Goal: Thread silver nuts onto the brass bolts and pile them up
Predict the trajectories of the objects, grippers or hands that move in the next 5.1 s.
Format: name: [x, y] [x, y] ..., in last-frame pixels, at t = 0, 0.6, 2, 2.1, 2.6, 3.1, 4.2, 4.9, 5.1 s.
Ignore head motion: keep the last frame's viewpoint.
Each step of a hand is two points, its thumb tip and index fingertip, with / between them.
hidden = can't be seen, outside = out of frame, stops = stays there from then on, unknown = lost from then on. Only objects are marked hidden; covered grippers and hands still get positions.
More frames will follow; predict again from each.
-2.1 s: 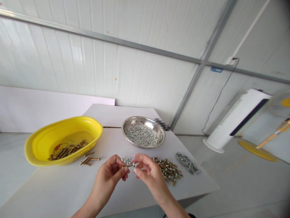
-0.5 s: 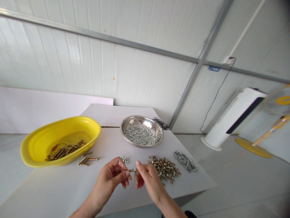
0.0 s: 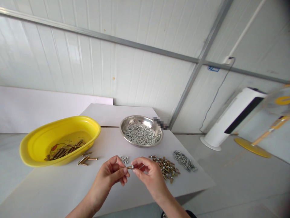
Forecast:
right hand: [133, 169]/[131, 165] [138, 161]/[135, 181] [134, 167]/[131, 161] [133, 171]/[130, 162] [133, 164]/[133, 176] [134, 166]/[131, 162] [135, 166]/[132, 161] [133, 164]/[131, 176] [136, 161]/[132, 178]

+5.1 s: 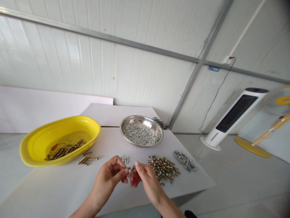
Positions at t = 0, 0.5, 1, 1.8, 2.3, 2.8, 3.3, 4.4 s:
right hand: [136, 161]/[132, 178] [130, 170]/[128, 166] [138, 160]/[135, 177] [132, 167]/[132, 175] [134, 165]/[131, 164] [131, 170]/[129, 166] [137, 161]/[133, 169] [136, 162]/[132, 174]

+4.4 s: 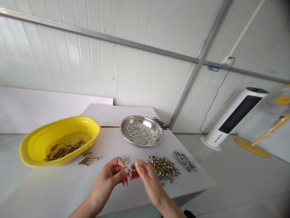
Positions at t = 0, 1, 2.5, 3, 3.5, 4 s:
brass bolt: [131, 170] [129, 177] [180, 163] [179, 164] hidden hidden
silver nut: [131, 171] [133, 176] [180, 163] [179, 164] hidden hidden
left hand: [131, 168]/[126, 172] [131, 177]/[133, 182] [133, 172]/[133, 169] [128, 172]/[131, 172] [101, 162]/[107, 155] [99, 161]/[105, 162]
right hand: [136, 163]/[132, 174] [133, 166]/[136, 183] [177, 163]/[176, 162] [178, 163]/[175, 161] [160, 160]/[157, 159] [132, 163]/[128, 161]

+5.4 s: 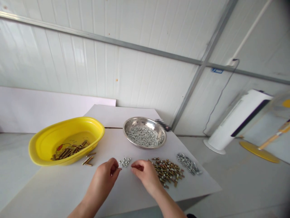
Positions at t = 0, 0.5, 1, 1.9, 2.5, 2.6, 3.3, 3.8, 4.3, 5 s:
brass bolt: [118, 169] [129, 167] [132, 171] [134, 175] [132, 171] [134, 175] [131, 169] [134, 174] [132, 170] [133, 171]
brass bolt: [118, 169] [130, 167] [132, 171] [134, 175] [133, 170] [134, 175] [131, 169] [134, 174] [133, 169] [133, 171]
silver nut: [131, 168] [134, 167] [137, 171] [140, 175] [137, 170] [140, 175] [136, 169] [138, 174] [136, 169] [136, 170]
left hand: [119, 168]/[118, 170] [129, 167]/[124, 168] [130, 168]/[123, 173] [131, 178]/[131, 181] [132, 174]/[127, 175] [133, 177]/[129, 180] [132, 172]/[124, 172] [136, 176]/[129, 177] [132, 171]/[127, 173] [133, 172]/[128, 174]
right hand: [131, 169]/[131, 167] [134, 170]/[134, 163] [135, 172]/[135, 170] [140, 162]/[141, 188] [137, 167]/[136, 174] [139, 165]/[140, 184] [135, 171]/[135, 166] [140, 162]/[139, 188] [137, 172]/[134, 166] [140, 166]/[137, 169]

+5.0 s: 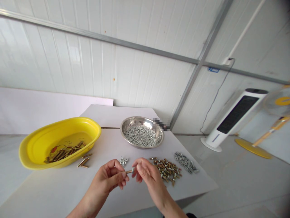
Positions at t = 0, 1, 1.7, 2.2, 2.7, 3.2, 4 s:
brass bolt: [129, 172] [132, 177] [129, 171] [130, 174] [129, 171] [129, 171] [134, 185]
brass bolt: [129, 172] [132, 177] [129, 171] [130, 174] [129, 171] [129, 171] [134, 185]
silver nut: [133, 171] [137, 177] [132, 170] [135, 174] [131, 169] [132, 171] [138, 186]
left hand: [129, 173]/[124, 175] [132, 178]/[128, 181] [130, 173]/[124, 175] [129, 176]/[128, 180] [129, 171]/[125, 170] [129, 172]/[125, 175] [135, 186]/[133, 192]
right hand: [137, 166]/[134, 170] [139, 162]/[136, 180] [132, 174]/[131, 171] [139, 162]/[134, 175] [131, 172]/[130, 170] [139, 162]/[133, 172] [138, 169]/[133, 189]

